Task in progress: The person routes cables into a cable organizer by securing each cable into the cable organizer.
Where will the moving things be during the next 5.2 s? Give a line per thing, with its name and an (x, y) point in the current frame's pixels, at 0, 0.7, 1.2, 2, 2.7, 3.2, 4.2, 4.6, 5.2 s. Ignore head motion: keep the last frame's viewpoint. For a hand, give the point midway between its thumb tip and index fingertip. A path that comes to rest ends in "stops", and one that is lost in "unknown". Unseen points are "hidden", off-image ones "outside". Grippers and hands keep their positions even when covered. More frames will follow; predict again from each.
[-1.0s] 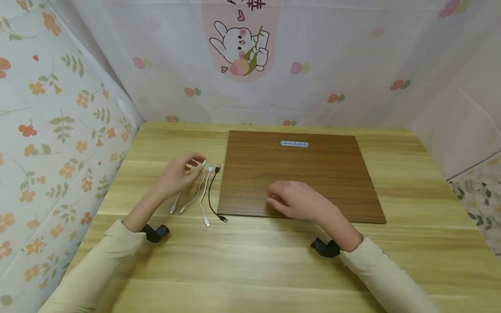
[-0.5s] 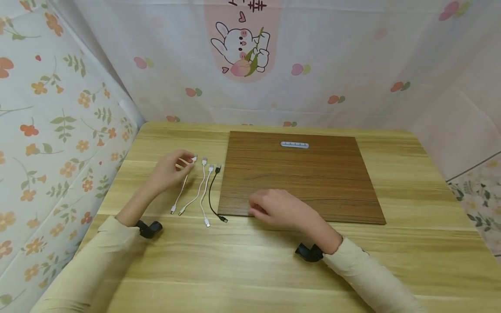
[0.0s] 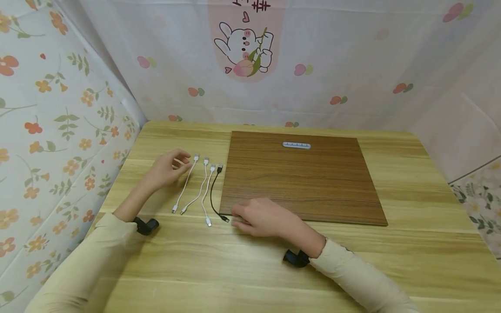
right hand: (239, 224) (212, 227) (197, 227) (185, 221) (180, 216) (176, 211) stops

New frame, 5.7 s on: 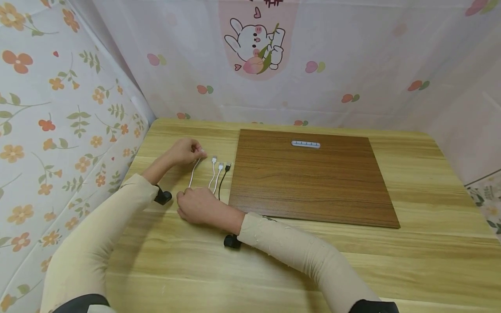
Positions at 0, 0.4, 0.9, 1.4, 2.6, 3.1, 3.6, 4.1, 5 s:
white USB cable: (191, 179) (190, 178) (190, 174) (194, 171) (220, 165) (236, 163) (249, 165) (263, 162) (285, 158)
left hand: (204, 155) (204, 152) (202, 148) (204, 145) (224, 139) (242, 136) (256, 141) (269, 137) (287, 130)
right hand: (184, 207) (188, 207) (190, 205) (201, 200) (233, 193) (248, 190) (265, 191) (278, 188) (297, 185)

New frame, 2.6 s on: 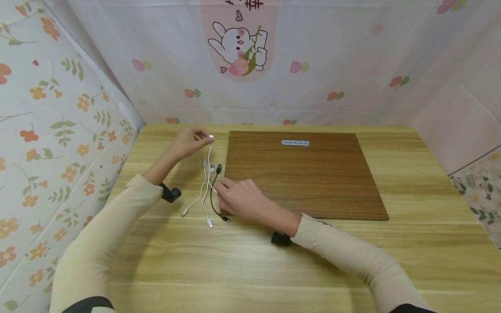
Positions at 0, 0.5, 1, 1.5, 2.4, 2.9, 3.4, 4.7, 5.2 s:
white USB cable: (209, 167) (225, 165) (238, 165) (252, 162) (274, 157) (283, 157) stops
left hand: (213, 141) (231, 138) (245, 141) (257, 137) (275, 130) (283, 130) (288, 135) stops
right hand: (223, 194) (238, 190) (255, 191) (267, 187) (286, 183) (293, 181) (298, 180) (291, 181) (292, 183)

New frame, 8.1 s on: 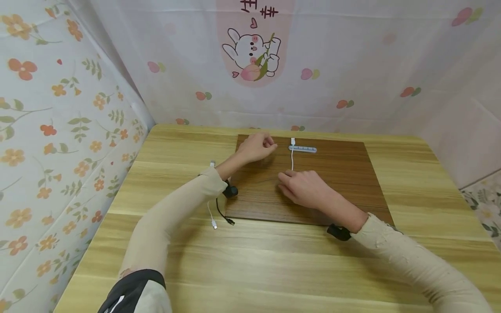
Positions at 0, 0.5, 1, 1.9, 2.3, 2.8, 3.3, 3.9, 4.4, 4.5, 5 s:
left hand: (278, 146) (265, 145) (246, 146) (221, 151) (214, 154) (211, 161) (211, 162) stops
right hand: (286, 187) (278, 187) (269, 188) (252, 200) (244, 205) (232, 212) (224, 215) (210, 217) (203, 214) (201, 211) (194, 212)

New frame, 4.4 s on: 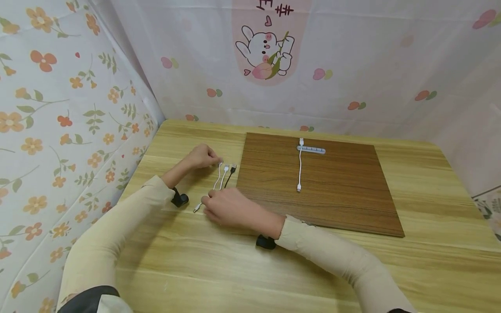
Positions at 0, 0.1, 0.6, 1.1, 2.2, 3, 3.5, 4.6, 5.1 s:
white USB cable: (215, 186) (215, 186) (215, 186) (215, 186) (213, 184) (214, 183) (218, 179) (226, 173) (232, 169)
left hand: (221, 163) (221, 163) (220, 163) (220, 164) (218, 162) (220, 160) (221, 159) (224, 151) (228, 147)
right hand: (210, 210) (209, 207) (202, 208) (198, 210) (199, 209) (202, 208) (205, 207) (221, 201) (230, 198)

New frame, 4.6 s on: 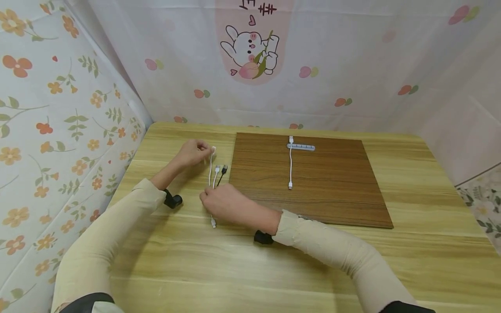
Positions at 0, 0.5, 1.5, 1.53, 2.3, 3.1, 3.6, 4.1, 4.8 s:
white USB cable: (210, 176) (215, 171) (228, 164) (228, 164) (241, 161) (253, 161) (261, 161) (268, 161) (275, 161)
left hand: (214, 152) (218, 148) (230, 142) (230, 141) (243, 139) (255, 137) (263, 136) (271, 136) (279, 136)
right hand: (212, 202) (221, 199) (232, 194) (233, 193) (250, 191) (264, 190) (272, 189) (276, 190) (282, 191)

